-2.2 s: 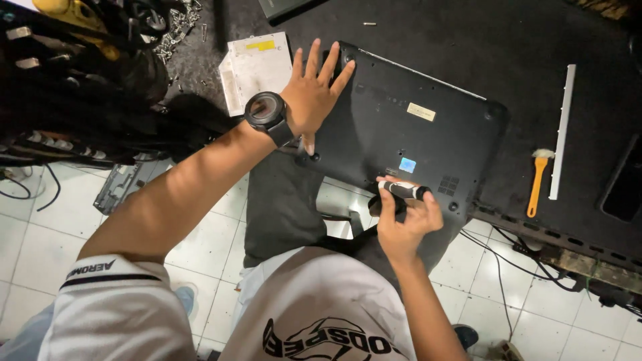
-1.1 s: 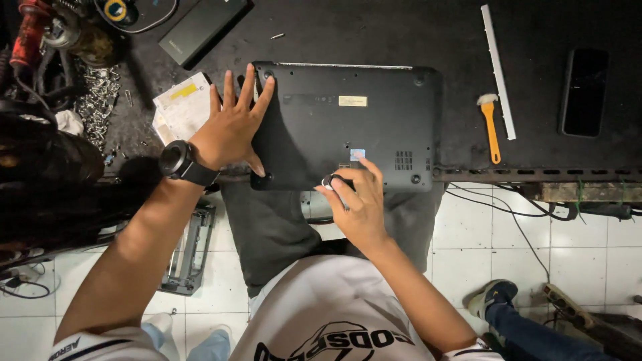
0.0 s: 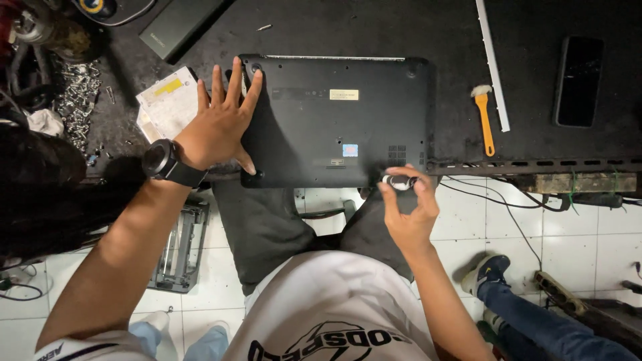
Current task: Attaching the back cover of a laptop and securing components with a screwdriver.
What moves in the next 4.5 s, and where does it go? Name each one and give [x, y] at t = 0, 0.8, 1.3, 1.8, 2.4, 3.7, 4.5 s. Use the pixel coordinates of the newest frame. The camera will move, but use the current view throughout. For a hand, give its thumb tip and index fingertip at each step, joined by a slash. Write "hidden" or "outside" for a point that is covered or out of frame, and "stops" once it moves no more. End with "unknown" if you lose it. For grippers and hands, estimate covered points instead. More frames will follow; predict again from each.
black and white screwdriver: [399, 182] [398, 177] [453, 148] [349, 171] [339, 149] [450, 145] [411, 98]
silver optical drive: [167, 105] [167, 105] [180, 106] [185, 110] [176, 127] [345, 119] [338, 127]
black laptop: [335, 122] [335, 122] [335, 122] [334, 125] [331, 109] [327, 102] [327, 102]
left hand: [252, 175]/[258, 73] [249, 177]/[258, 75] [215, 131]/[182, 74] [206, 134]/[157, 84] [177, 116]/[134, 79] [347, 129]/[339, 120] [341, 132]/[333, 132]
right hand: [388, 182]/[416, 180] [385, 185]/[416, 173] [428, 142]/[449, 134] [332, 171]/[336, 166] [311, 172]/[327, 147] [436, 144]/[460, 117] [400, 98]/[467, 72]

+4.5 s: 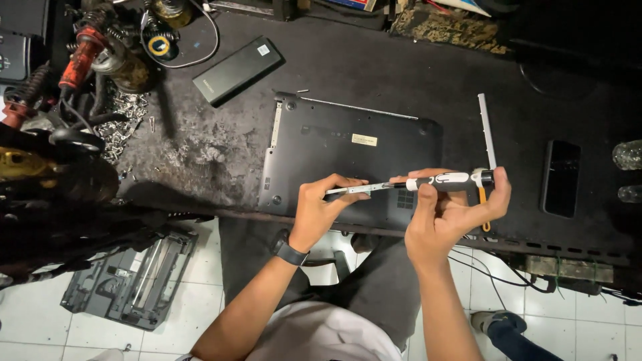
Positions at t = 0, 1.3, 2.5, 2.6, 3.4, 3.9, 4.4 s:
black and white screwdriver: [441, 182] [424, 176] [423, 173] [424, 168] [442, 104] [431, 118] [435, 135]
silver optical drive: [361, 189] [363, 185] [362, 185] [362, 184] [372, 184] [372, 185] [374, 191]
right hand: [430, 179]/[491, 171] [400, 184]/[459, 156] [399, 181]/[458, 152] [401, 180]/[460, 145] [418, 115]/[469, 79] [413, 126]/[460, 95] [417, 140]/[434, 128]

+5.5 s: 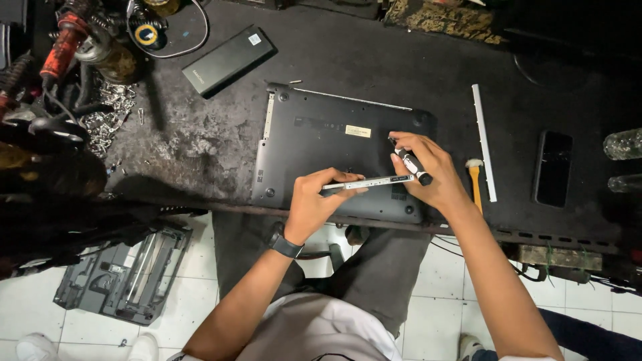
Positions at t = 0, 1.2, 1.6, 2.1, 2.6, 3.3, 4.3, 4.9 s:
black and white screwdriver: [411, 164] [414, 166] [415, 173] [433, 166] [439, 161] [435, 157] [467, 219] [436, 231]
silver optical drive: [368, 183] [368, 182] [367, 182] [367, 182] [368, 182] [368, 181] [359, 167] [353, 167]
left hand: [360, 188]/[356, 180] [359, 188]/[356, 179] [361, 187]/[357, 179] [360, 186]/[357, 178] [361, 187]/[356, 179] [361, 186]/[355, 178] [352, 177]/[341, 186] [325, 156]/[334, 141]
right hand: [392, 155]/[396, 150] [395, 160]/[392, 151] [395, 166]/[397, 159] [414, 151]/[411, 151] [417, 140]/[409, 140] [410, 138]/[403, 144] [464, 211]/[457, 208] [426, 232]/[414, 228]

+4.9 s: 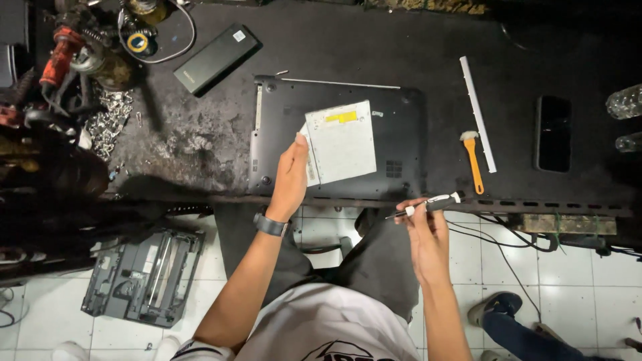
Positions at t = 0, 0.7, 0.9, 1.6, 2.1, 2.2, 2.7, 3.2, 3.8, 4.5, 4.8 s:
black and white screwdriver: [433, 204] [405, 235] [417, 252] [449, 270] [432, 260] [419, 255] [432, 144] [422, 141] [419, 140] [403, 154] [396, 152]
silver optical drive: [340, 142] [340, 142] [344, 141] [345, 167] [343, 166] [344, 167] [341, 159] stops
left hand: [310, 132]/[322, 121] [328, 150]/[328, 138] [328, 158]/[323, 158] [308, 186]/[340, 175] [342, 216]/[348, 167] [347, 204]/[348, 168] [350, 207]/[349, 160] [352, 204]/[347, 160] [351, 203]/[345, 162] [351, 198]/[347, 159] [351, 197]/[347, 159]
right hand: [424, 205]/[412, 203] [394, 240]/[388, 242] [412, 261]/[403, 267] [451, 278]/[441, 280] [428, 264]/[420, 263] [409, 260]/[399, 257] [418, 147]/[474, 129] [410, 144]/[455, 125] [407, 143]/[453, 122] [384, 156]/[422, 142] [389, 156]/[413, 139]

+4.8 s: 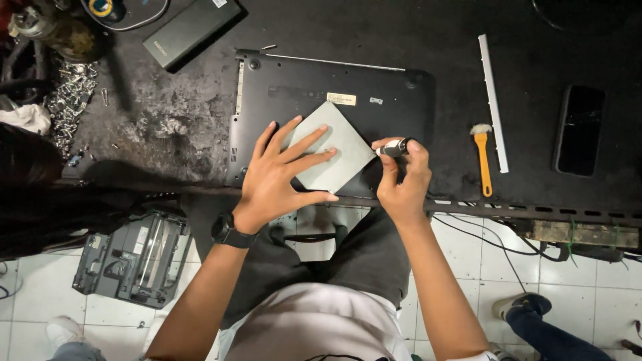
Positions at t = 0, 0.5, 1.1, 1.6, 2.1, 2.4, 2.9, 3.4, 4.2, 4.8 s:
black and white screwdriver: [392, 148] [401, 147] [408, 146] [410, 147] [411, 147] [416, 145] [419, 143] [431, 138] [423, 139] [422, 139]
left hand: [339, 198]/[335, 154] [339, 198]/[337, 152] [337, 199]/[337, 153] [337, 199]/[336, 153] [335, 199]/[334, 153] [335, 198]/[335, 153] [335, 199]/[335, 153] [339, 203]/[333, 153] [365, 173]/[375, 144] [364, 174]/[373, 144]
right hand: [385, 152]/[412, 135] [384, 150]/[428, 131] [386, 151]/[439, 135] [391, 149]/[442, 137] [390, 150]/[444, 138] [398, 150]/[454, 136] [403, 149]/[460, 131] [418, 139]/[485, 123] [403, 139]/[468, 122] [404, 142]/[468, 128]

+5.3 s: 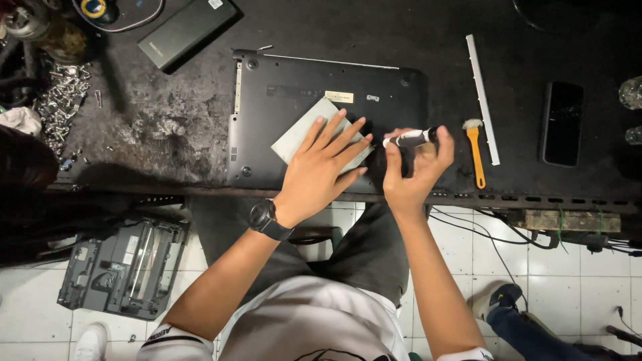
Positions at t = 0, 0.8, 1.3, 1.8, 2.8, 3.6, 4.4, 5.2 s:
black and white screwdriver: [409, 137] [426, 127] [433, 125] [433, 126] [436, 129] [429, 129] [394, 128] [376, 139]
silver optical drive: [323, 143] [322, 144] [324, 146] [324, 146] [312, 158] [317, 138] stops
left hand: [365, 167]/[369, 139] [369, 165]/[370, 136] [379, 145]/[376, 142] [389, 103]/[385, 100] [314, 212]/[324, 150] [324, 182]/[322, 132] [329, 177]/[323, 128] [329, 177]/[324, 129]
right hand: [390, 142]/[446, 127] [411, 130]/[471, 110] [417, 130]/[477, 110] [418, 131]/[478, 114] [419, 127]/[478, 114] [409, 126]/[474, 112] [373, 133]/[423, 109] [354, 143]/[387, 121]

